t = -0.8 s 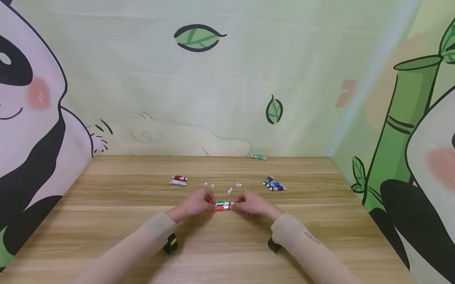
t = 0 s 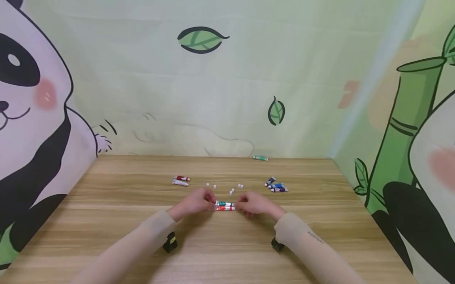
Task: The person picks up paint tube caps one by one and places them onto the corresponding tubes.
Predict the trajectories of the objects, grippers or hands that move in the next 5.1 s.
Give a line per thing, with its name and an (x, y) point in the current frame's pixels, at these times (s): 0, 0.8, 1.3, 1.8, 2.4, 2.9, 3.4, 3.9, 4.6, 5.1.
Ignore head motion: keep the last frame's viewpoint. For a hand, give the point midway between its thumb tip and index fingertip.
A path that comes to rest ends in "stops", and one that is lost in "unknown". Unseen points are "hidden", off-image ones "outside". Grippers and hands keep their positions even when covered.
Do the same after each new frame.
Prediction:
white paint tube: (181, 183) (181, 183) (181, 183) (182, 182) (183, 184) (183, 187) (183, 191) (182, 192) (182, 197) (180, 197)
small white cap: (242, 186) (242, 186) (242, 186) (242, 186) (242, 186) (242, 186) (242, 186) (242, 187) (242, 188) (253, 184)
left hand: (213, 201) (179, 180) (178, 179) (181, 178) (184, 180) (184, 184) (184, 188) (183, 190) (182, 195) (181, 195)
right hand: (232, 202) (248, 196) (255, 192) (260, 187) (255, 178) (248, 180) (241, 182) (238, 185) (239, 185) (248, 182)

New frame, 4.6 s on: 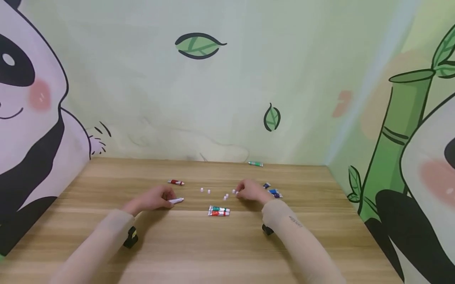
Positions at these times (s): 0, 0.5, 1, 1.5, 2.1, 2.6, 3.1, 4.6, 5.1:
white paint tube: (176, 201) (173, 201) (175, 184) (178, 161) (191, 143) (205, 138) (215, 139) (224, 146) (224, 150)
small white cap: (237, 192) (247, 189) (254, 179) (255, 165) (257, 150) (255, 144) (252, 139) (238, 149) (238, 151)
left hand: (176, 199) (175, 199) (177, 184) (179, 162) (191, 146) (204, 141) (212, 142) (220, 148) (221, 150)
right hand: (233, 190) (243, 187) (250, 175) (250, 164) (251, 150) (250, 144) (246, 140) (233, 150) (233, 153)

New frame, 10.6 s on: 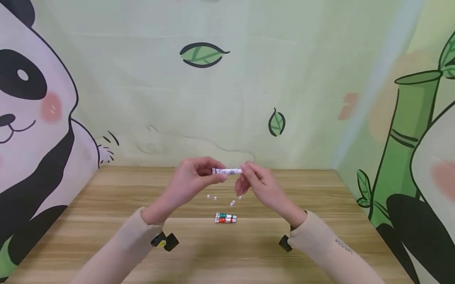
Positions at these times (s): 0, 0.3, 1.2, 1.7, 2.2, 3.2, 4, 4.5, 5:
white paint tube: (227, 171) (225, 172) (226, 170) (228, 172) (231, 174) (232, 180) (229, 207) (228, 222) (227, 226)
small white cap: (241, 170) (240, 171) (240, 172) (242, 172) (244, 174) (244, 180) (240, 207) (238, 222) (237, 227)
left hand: (224, 172) (223, 173) (223, 172) (226, 174) (229, 176) (226, 179) (221, 204) (219, 217) (218, 221)
right hand: (236, 172) (236, 173) (236, 173) (238, 172) (240, 176) (241, 181) (238, 205) (237, 218) (235, 221)

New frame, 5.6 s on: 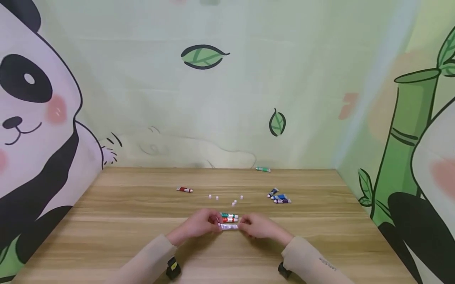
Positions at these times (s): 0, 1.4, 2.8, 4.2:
left hand: (220, 221) (218, 217) (213, 215) (180, 188)
right hand: (236, 222) (235, 219) (243, 217) (265, 209)

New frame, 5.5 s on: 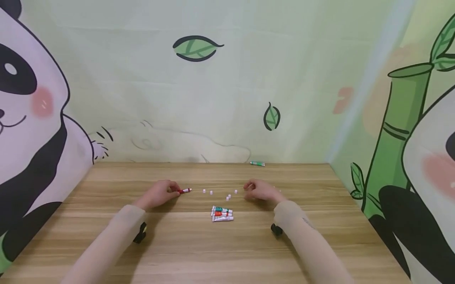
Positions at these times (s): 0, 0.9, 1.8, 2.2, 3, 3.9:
dark red paint tube: (183, 191) (184, 190) (175, 163) (170, 147) (189, 136) (213, 145)
small white cap: (236, 192) (234, 193) (253, 165) (259, 154) (261, 137) (244, 142)
left hand: (182, 190) (181, 188) (174, 164) (168, 148) (184, 139) (206, 146)
right hand: (241, 189) (230, 190) (248, 168) (254, 153) (256, 138) (240, 143)

